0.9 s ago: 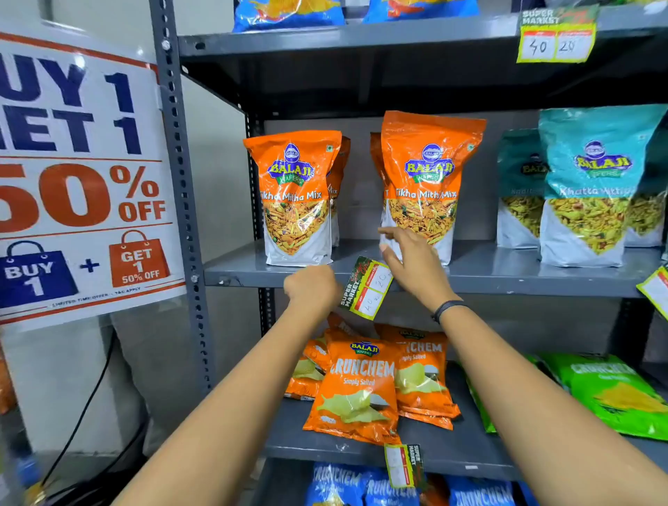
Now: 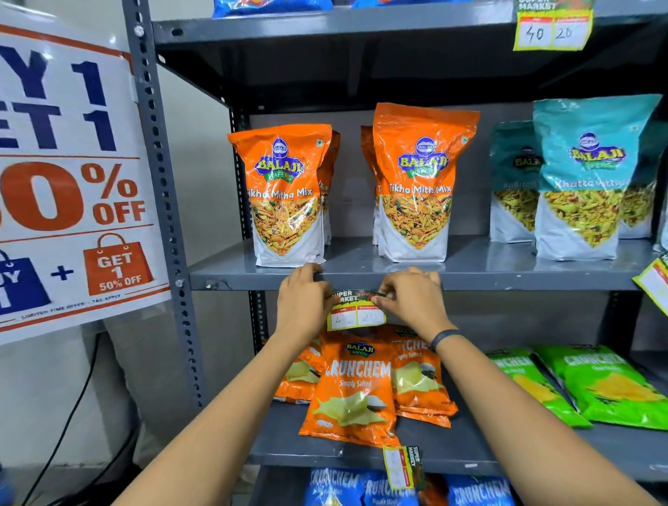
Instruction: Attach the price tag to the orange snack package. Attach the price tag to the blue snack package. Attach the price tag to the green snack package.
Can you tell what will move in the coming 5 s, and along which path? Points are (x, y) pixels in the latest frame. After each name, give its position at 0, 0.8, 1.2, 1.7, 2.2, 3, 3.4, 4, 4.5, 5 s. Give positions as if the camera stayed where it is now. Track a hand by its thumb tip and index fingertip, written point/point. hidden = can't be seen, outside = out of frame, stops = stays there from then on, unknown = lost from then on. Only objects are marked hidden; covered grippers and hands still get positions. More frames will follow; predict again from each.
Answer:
yellow and green price tag: (355, 310) (359, 294) (346, 293) stops
yellow and green price tag: (654, 284) (654, 284) (654, 284) (657, 292) outside (655, 296) (651, 290) stops
yellow and green price tag: hidden hidden hidden (616, 478) (616, 478) (616, 478) (616, 478) (625, 486) (629, 499) (618, 484)
left hand: (337, 296)/(327, 293) (356, 275)/(324, 269) (464, 261)/(449, 250) outside/(646, 250) outside/(665, 272) outside/(661, 271) outside (603, 461)/(583, 453) (600, 483)/(589, 479) outside/(593, 496)
right hand: (370, 293)/(381, 294) (371, 275)/(386, 285) (552, 260)/(553, 277) outside outside outside outside (628, 490)/(624, 487) (630, 480)/(647, 492) (632, 482)/(650, 488)

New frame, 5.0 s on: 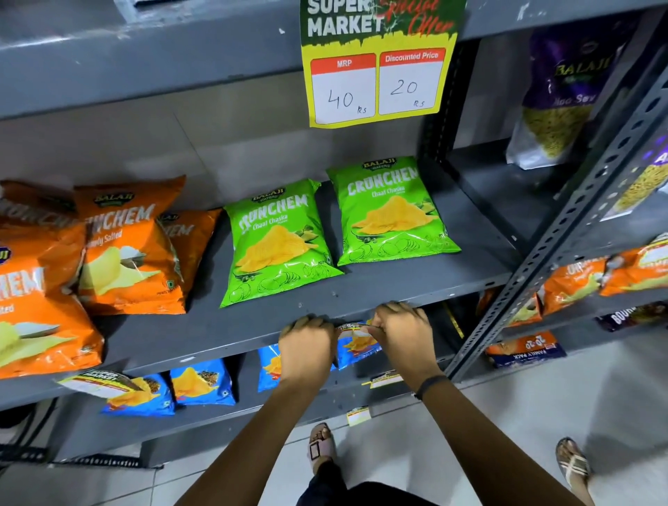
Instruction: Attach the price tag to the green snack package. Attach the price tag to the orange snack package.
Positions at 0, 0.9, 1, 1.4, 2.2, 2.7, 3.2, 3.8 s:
yellow and green price tag: (99, 383) (99, 383) (99, 383) (99, 383) (111, 409) (96, 403) (90, 394) (87, 394)
left hand: (329, 362)/(321, 350) (347, 316)/(322, 324) (345, 320)/(318, 332) (160, 358)/(154, 360) (81, 394)/(84, 394) (49, 417)/(51, 423) (46, 412)/(39, 421) (44, 401)/(43, 390)
right hand: (363, 327)/(378, 329) (367, 318)/(377, 311) (364, 321)/(375, 316) (235, 386)/(238, 383) (128, 400)/(127, 400) (118, 396)/(121, 399) (118, 404)/(118, 404) (96, 390)/(112, 389)

